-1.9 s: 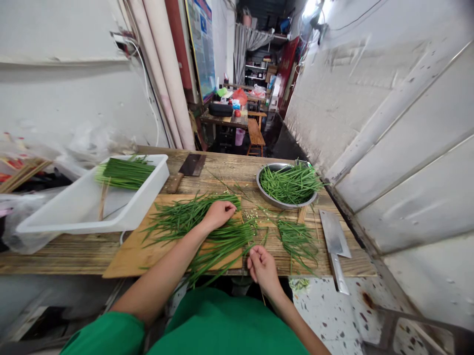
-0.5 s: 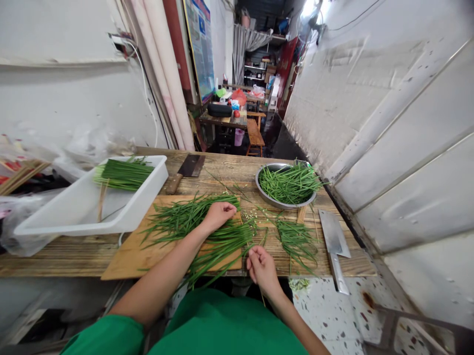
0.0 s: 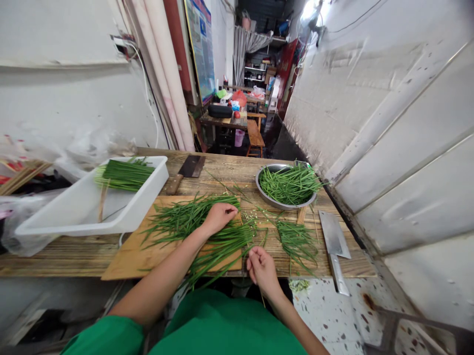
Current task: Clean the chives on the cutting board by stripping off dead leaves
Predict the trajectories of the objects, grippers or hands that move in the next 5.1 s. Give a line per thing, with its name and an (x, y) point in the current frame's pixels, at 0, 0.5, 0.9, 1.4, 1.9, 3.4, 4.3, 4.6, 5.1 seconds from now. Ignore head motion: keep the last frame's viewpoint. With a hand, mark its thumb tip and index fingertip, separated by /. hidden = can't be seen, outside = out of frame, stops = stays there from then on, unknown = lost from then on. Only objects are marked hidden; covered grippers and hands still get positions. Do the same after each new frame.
left hand: (237, 212)/(239, 214) (234, 223)/(240, 222) (207, 207)/(212, 204) (227, 204)/(227, 205) (234, 210)/(236, 210) (226, 205)/(227, 204) (236, 212)/(237, 212) (236, 212)/(237, 212) (239, 223)/(242, 223)

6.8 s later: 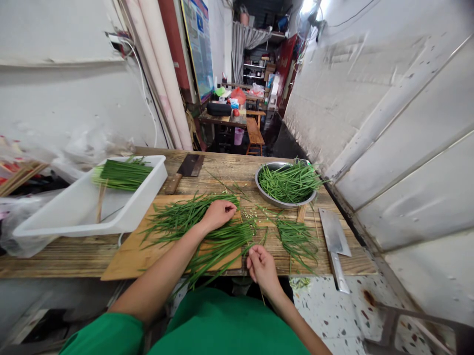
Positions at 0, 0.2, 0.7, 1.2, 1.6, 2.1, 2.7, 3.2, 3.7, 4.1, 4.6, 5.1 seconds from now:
left hand: (235, 211)/(237, 213) (235, 211)/(237, 212) (238, 220)/(241, 221) (224, 203)/(225, 203) (226, 206)/(227, 207) (235, 212)/(238, 211) (234, 210)/(236, 211) (235, 211)/(236, 212) (235, 212)/(237, 212) (237, 221)/(241, 221) (222, 206)/(224, 206) (232, 208)/(233, 210)

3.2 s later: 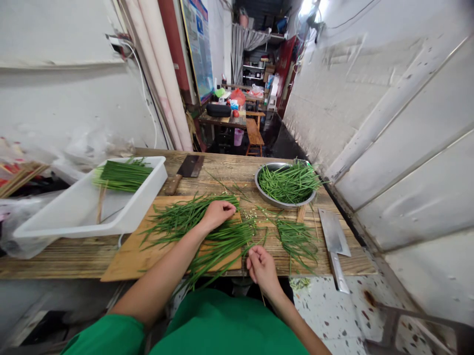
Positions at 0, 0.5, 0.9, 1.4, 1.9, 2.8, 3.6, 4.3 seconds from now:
left hand: (235, 211)/(236, 212) (235, 212)/(236, 212) (237, 221)/(240, 222) (222, 206)/(223, 207) (232, 208)/(233, 210) (237, 213)/(238, 215) (231, 206)/(233, 206) (236, 204)/(238, 205)

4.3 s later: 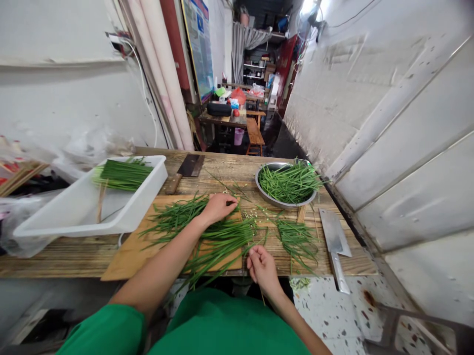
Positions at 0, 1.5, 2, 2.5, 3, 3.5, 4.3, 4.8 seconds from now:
left hand: (237, 204)/(238, 205) (236, 210)/(238, 212) (238, 216)/(240, 219) (223, 208)/(225, 208) (228, 204)/(229, 206) (237, 211)/(238, 212) (235, 209)/(236, 211) (224, 206)/(225, 205)

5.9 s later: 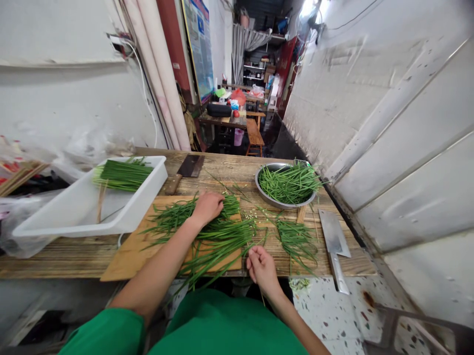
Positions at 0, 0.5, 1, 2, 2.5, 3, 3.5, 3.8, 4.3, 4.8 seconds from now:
left hand: (223, 203)/(225, 204) (228, 203)/(231, 203) (235, 210)/(235, 212) (234, 210)/(236, 211) (236, 211)/(238, 212) (230, 221)/(235, 223) (225, 205)/(225, 206) (225, 206)/(225, 205) (229, 203)/(231, 204) (234, 212)/(234, 217)

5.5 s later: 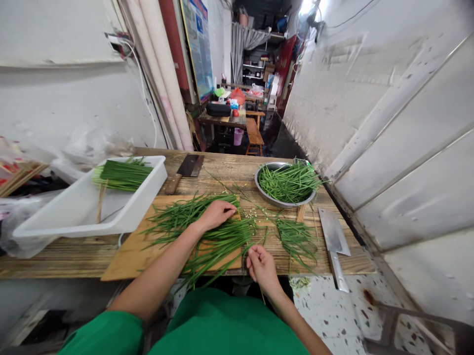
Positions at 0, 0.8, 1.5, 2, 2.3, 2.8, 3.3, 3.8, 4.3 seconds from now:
left hand: (235, 211)/(238, 212) (224, 206)/(226, 205) (232, 207)/(234, 207) (234, 210)/(234, 215) (236, 210)/(236, 213) (236, 212)/(236, 213) (236, 211)/(237, 212) (228, 207)/(231, 208) (226, 200)/(227, 197)

